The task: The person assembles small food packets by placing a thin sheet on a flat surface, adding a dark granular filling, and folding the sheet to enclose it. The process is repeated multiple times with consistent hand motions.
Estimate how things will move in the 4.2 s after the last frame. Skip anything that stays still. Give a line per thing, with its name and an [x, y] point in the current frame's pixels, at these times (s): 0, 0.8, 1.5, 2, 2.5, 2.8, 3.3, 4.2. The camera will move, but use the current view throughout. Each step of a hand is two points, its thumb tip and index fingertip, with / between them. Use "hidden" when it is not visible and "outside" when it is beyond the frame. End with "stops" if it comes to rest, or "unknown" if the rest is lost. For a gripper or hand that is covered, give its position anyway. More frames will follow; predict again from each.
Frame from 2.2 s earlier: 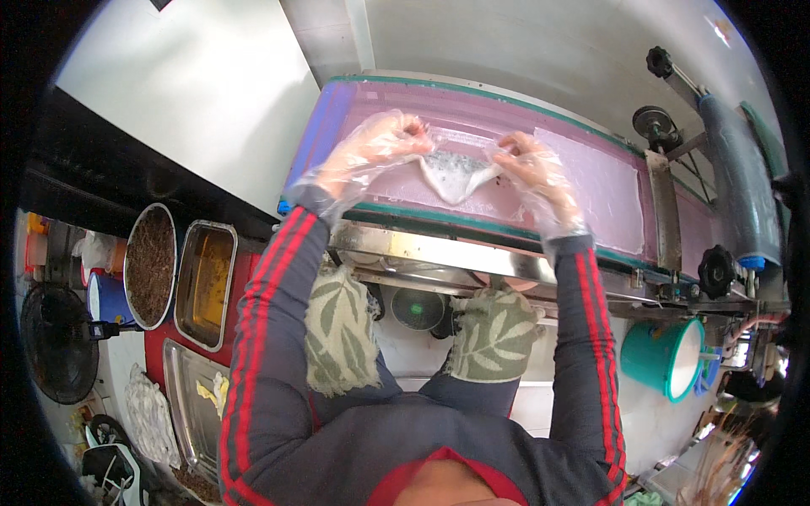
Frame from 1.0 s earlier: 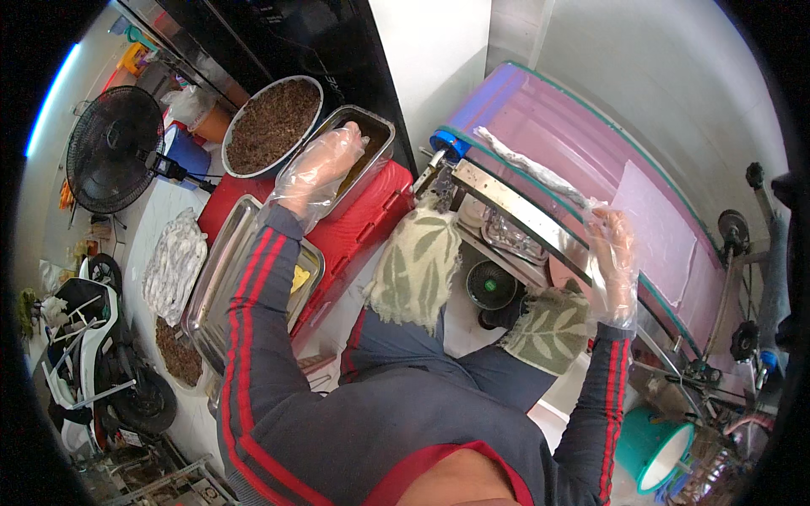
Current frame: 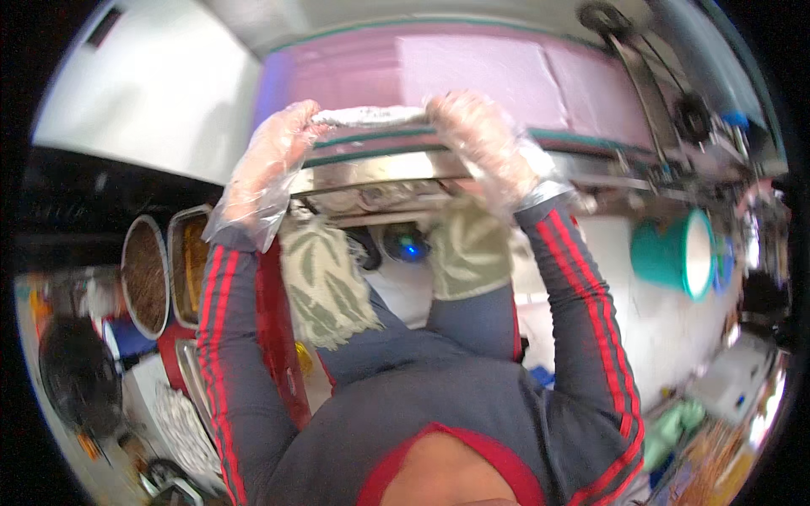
thin white rice sheet roll: [475, 73] [475, 73] [475, 73] [475, 73] [384, 94] [383, 94] [366, 107] [331, 132]
left hand: [329, 123]/[325, 115] [305, 144]/[295, 129] [133, 219]/[131, 207] [479, 99]/[477, 91] [343, 62]/[338, 60] [351, 78]/[338, 75] [337, 105]/[331, 100] [182, 234]/[188, 239]
right hand: [440, 123]/[433, 110] [576, 246]/[580, 223] [559, 230]/[562, 208] [521, 190]/[520, 171] [411, 56]/[413, 55] [404, 64]/[424, 58] [400, 91]/[402, 85] [433, 118]/[431, 104]

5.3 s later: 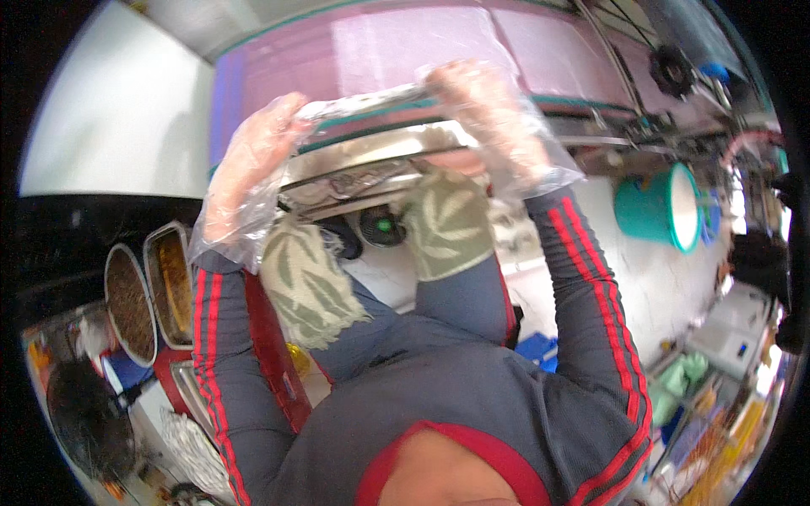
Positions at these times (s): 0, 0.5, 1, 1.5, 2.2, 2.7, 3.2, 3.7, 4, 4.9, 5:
thin white rice sheet roll: [367, 101] [539, 165] hidden hidden hidden hidden hidden hidden hidden hidden hidden
thin white rice sheet roll: [418, 48] [418, 48] [418, 48] [418, 48] [323, 74] [320, 84] [300, 100] [319, 120] [283, 130] [265, 141] [262, 138]
left hand: [308, 121]/[303, 103] [504, 215]/[501, 207] [145, 300]/[134, 298] [212, 121]/[215, 108] [257, 59]/[250, 63] [300, 61]/[287, 67] [280, 101]/[271, 98] [275, 152]/[274, 141] [154, 235]/[160, 240] [238, 164]/[232, 157] [227, 160]/[222, 146]
right hand: [443, 99]/[435, 89] [574, 207]/[577, 179] [541, 178]/[542, 160] [529, 188]/[528, 167] [393, 32]/[401, 24] [353, 47]/[366, 44] [340, 78]/[345, 71] [374, 110]/[370, 105] [394, 93]/[381, 77] [300, 120]/[297, 117] [312, 114]/[304, 112]

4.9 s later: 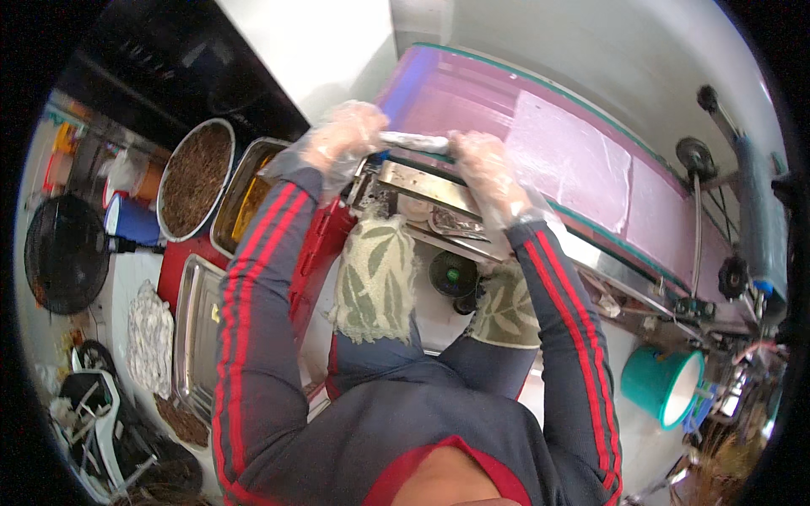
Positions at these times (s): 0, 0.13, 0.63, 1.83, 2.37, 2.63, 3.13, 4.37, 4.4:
thin white rice sheet roll: [415, 142] [418, 138] [620, 317] hidden hidden hidden hidden hidden hidden
thin white rice sheet roll: [570, 158] [570, 158] [570, 158] [570, 158] [570, 158] [496, 124] [481, 119] [436, 146] [436, 146]
left hand: [383, 143]/[380, 133] [380, 133]/[381, 118] [586, 322]/[592, 317] [401, 93]/[404, 79] [463, 70]/[456, 67] [486, 93]/[484, 86] [469, 87]/[460, 93] [270, 153]/[272, 158] [273, 155]/[273, 159]
right hand: [460, 149]/[458, 145] [476, 153]/[470, 147] [633, 327]/[636, 316] [575, 303]/[584, 290] [571, 142]/[577, 130] [528, 106]/[535, 107] [529, 118]/[534, 119] [532, 183]/[532, 170] [531, 184]/[531, 171]

